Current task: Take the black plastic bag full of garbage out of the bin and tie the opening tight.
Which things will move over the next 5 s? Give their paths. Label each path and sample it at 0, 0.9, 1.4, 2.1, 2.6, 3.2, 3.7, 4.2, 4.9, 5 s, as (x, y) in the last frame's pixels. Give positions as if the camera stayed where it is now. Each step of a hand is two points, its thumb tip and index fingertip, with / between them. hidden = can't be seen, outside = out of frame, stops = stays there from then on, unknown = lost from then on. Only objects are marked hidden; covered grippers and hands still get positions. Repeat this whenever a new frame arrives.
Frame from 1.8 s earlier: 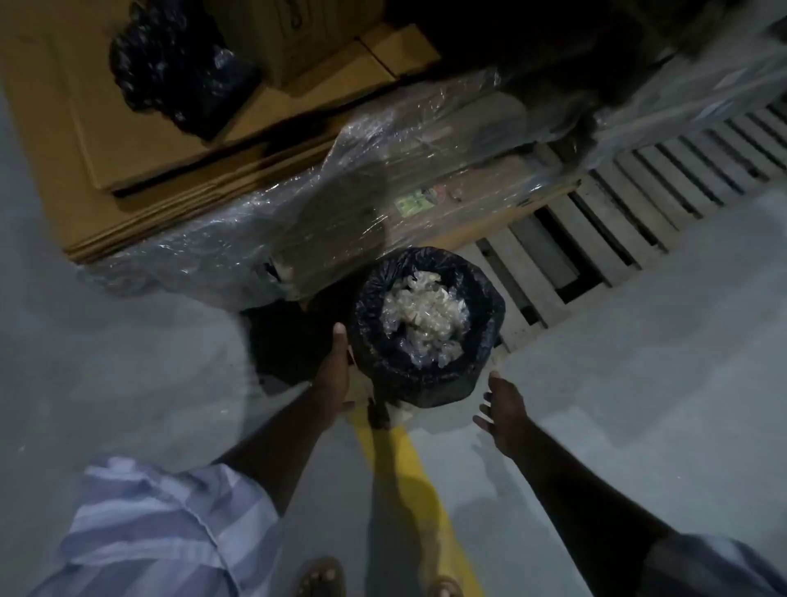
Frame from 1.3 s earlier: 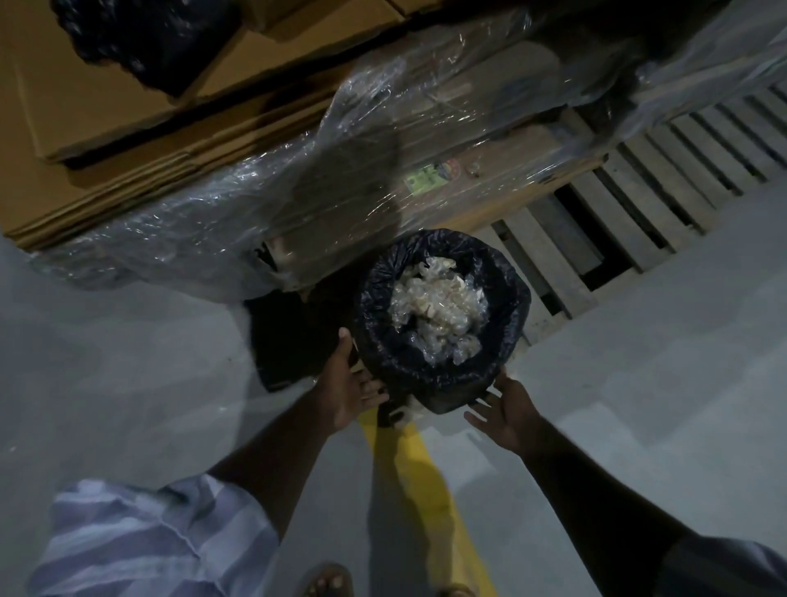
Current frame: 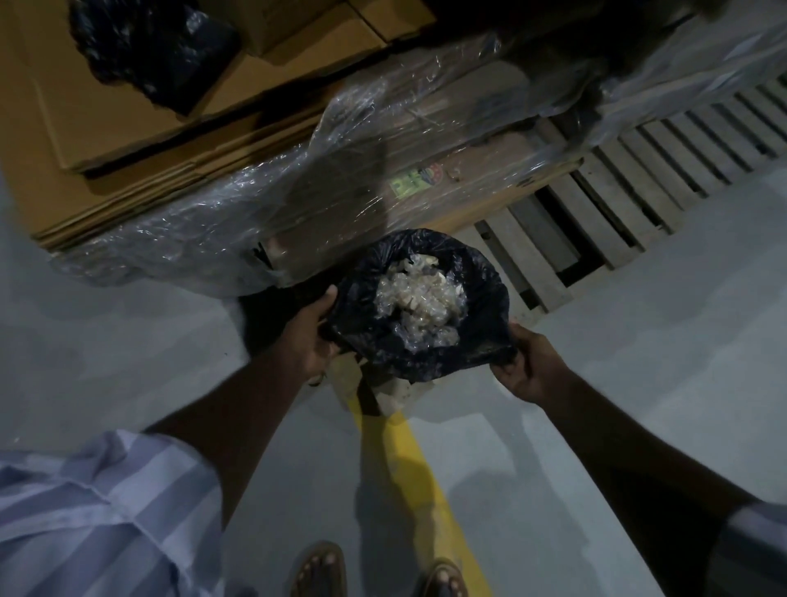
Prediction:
black garbage bag filled with plastic scraps: (421, 305) (418, 299) (422, 301) (429, 299) (428, 291) (427, 283) (428, 285) (430, 286) (426, 288) (423, 290)
left hand: (338, 290)/(355, 296) (324, 279)/(338, 283) (343, 263)/(348, 263) (355, 249)/(352, 233) unknown
right hand: (503, 325)/(489, 326) (513, 328)/(502, 321) (513, 298)/(484, 300) (533, 286)/(522, 286) unknown

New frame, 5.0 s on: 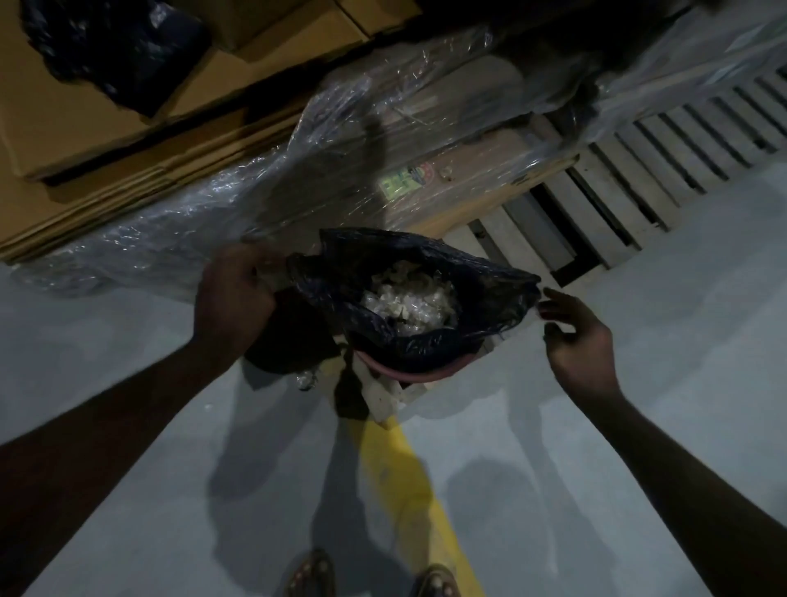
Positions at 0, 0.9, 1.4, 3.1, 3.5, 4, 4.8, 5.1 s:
black garbage bag filled with plastic scraps: (412, 297) (413, 297) (404, 311) (411, 314) (417, 317) (423, 316) stops
left hand: (265, 283)/(283, 260) (372, 260)/(374, 244) (363, 283)/(364, 273) (382, 272)/(387, 289) (411, 272)/(429, 273) (430, 293)/(438, 285) (424, 326)/(417, 322) (416, 313)/(413, 307)
right hand: (544, 328)/(545, 294) (485, 290)/(488, 276) (434, 340)/(449, 259) (466, 323)/(465, 320) (432, 335)/(432, 337) (450, 287)/(450, 269) (395, 290)/(395, 279) (392, 287)/(402, 296)

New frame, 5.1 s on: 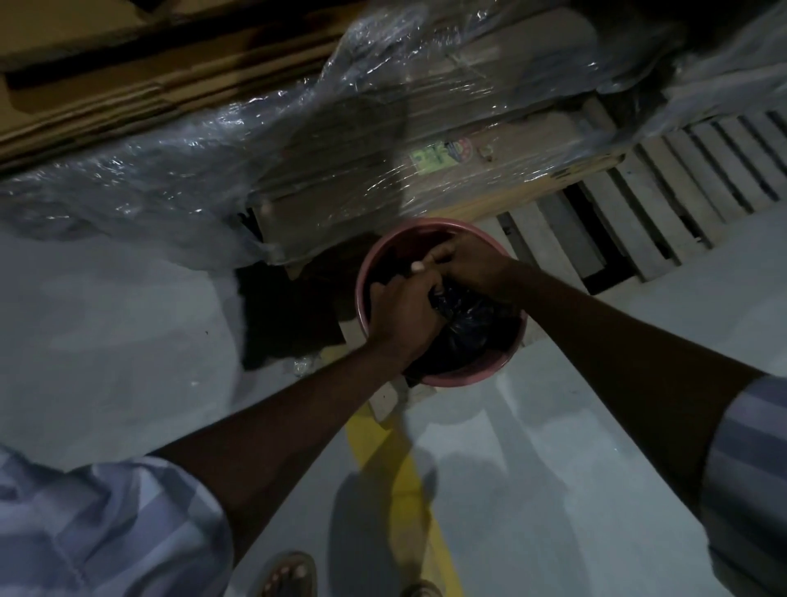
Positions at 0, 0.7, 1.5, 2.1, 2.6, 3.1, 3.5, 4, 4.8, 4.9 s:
left hand: (442, 303)/(441, 296) (430, 320)/(440, 310) (401, 299)/(411, 286) (413, 292)/(407, 278) (425, 294)/(417, 282) (431, 287)/(425, 281) (408, 287)/(401, 280) (378, 297)/(378, 290) (438, 292)/(424, 283) (445, 301)/(432, 289)
right hand: (417, 272)/(427, 283) (423, 281)/(415, 277) (438, 305)/(432, 304) (433, 311)/(434, 302) (436, 303)/(450, 301) (463, 293)/(464, 300) (490, 295)/(497, 299) (510, 293)/(517, 300) (448, 253)/(444, 258) (444, 261)/(440, 265)

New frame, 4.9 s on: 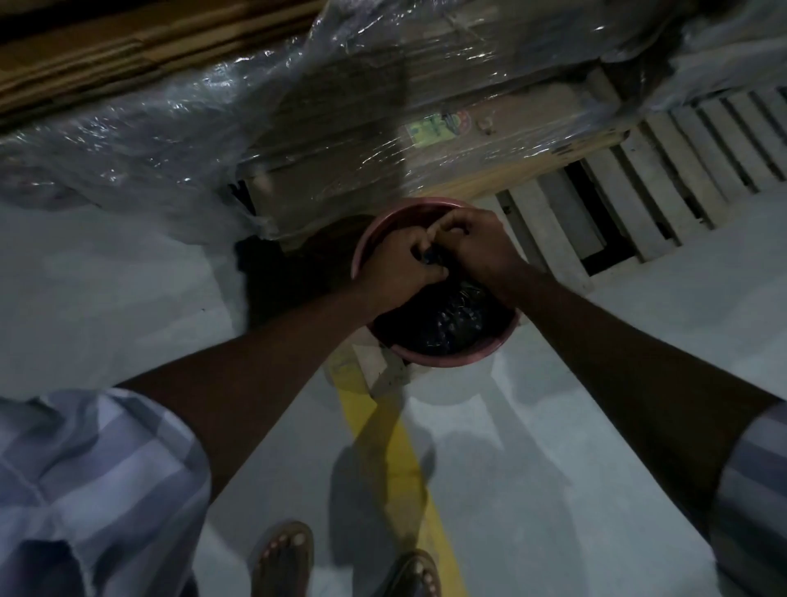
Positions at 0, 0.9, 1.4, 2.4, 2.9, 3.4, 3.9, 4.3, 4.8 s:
left hand: (439, 275)/(425, 263) (418, 275)/(417, 261) (431, 263)/(423, 250) (430, 268)/(422, 257) (412, 273)/(406, 269) (423, 261)/(418, 258) (425, 259)/(430, 255) (433, 288)/(426, 276) (416, 279)/(414, 265)
right hand: (439, 235)/(435, 240) (446, 291)/(439, 285) (449, 265)/(443, 263) (447, 247)/(441, 251) (455, 251)/(451, 263) (428, 251)/(428, 247) (437, 255)/(440, 247) (440, 246)/(443, 247) (438, 278)/(432, 278)

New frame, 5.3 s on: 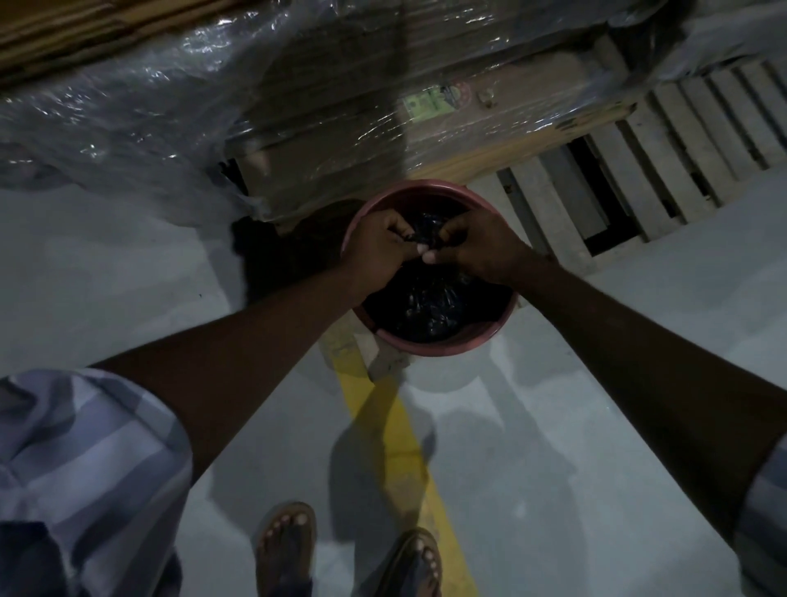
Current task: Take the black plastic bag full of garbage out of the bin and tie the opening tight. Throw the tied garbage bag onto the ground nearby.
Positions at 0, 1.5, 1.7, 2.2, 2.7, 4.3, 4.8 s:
black garbage bag filled with plastic scraps: (428, 284) (451, 245) (485, 239) outside outside outside outside
left hand: (420, 252)/(408, 242) (431, 241)/(407, 183) (449, 230)/(418, 186) (648, 312)/(589, 210) outside outside outside
right hand: (430, 260)/(441, 259) (482, 225)/(482, 207) (510, 220)/(513, 200) (761, 293)/(773, 264) outside outside outside

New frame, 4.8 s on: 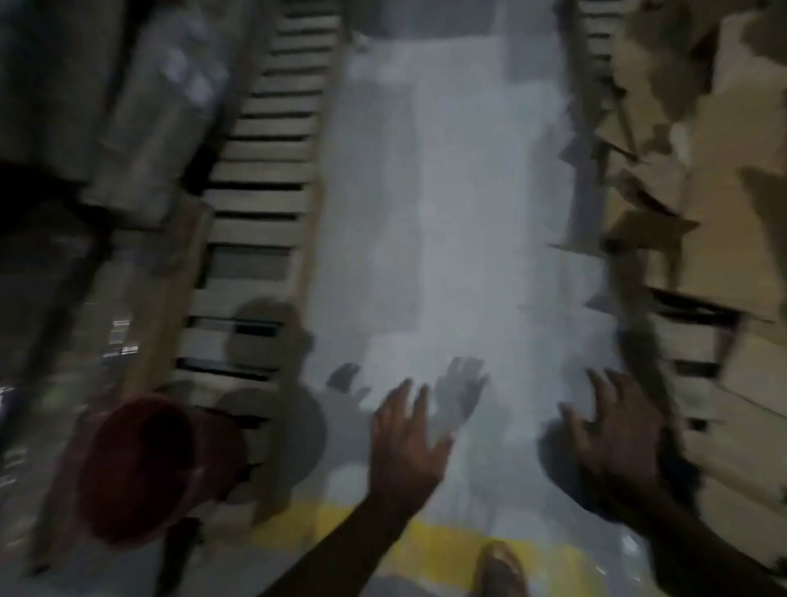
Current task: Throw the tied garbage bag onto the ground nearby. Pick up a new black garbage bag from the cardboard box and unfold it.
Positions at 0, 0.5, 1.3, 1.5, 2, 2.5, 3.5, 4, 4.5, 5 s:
left hand: (451, 435)/(422, 397) (24, 504)/outside outside outside outside outside outside outside outside outside
right hand: (566, 407)/(592, 380) (145, 398)/(210, 337) outside outside outside outside outside outside outside outside

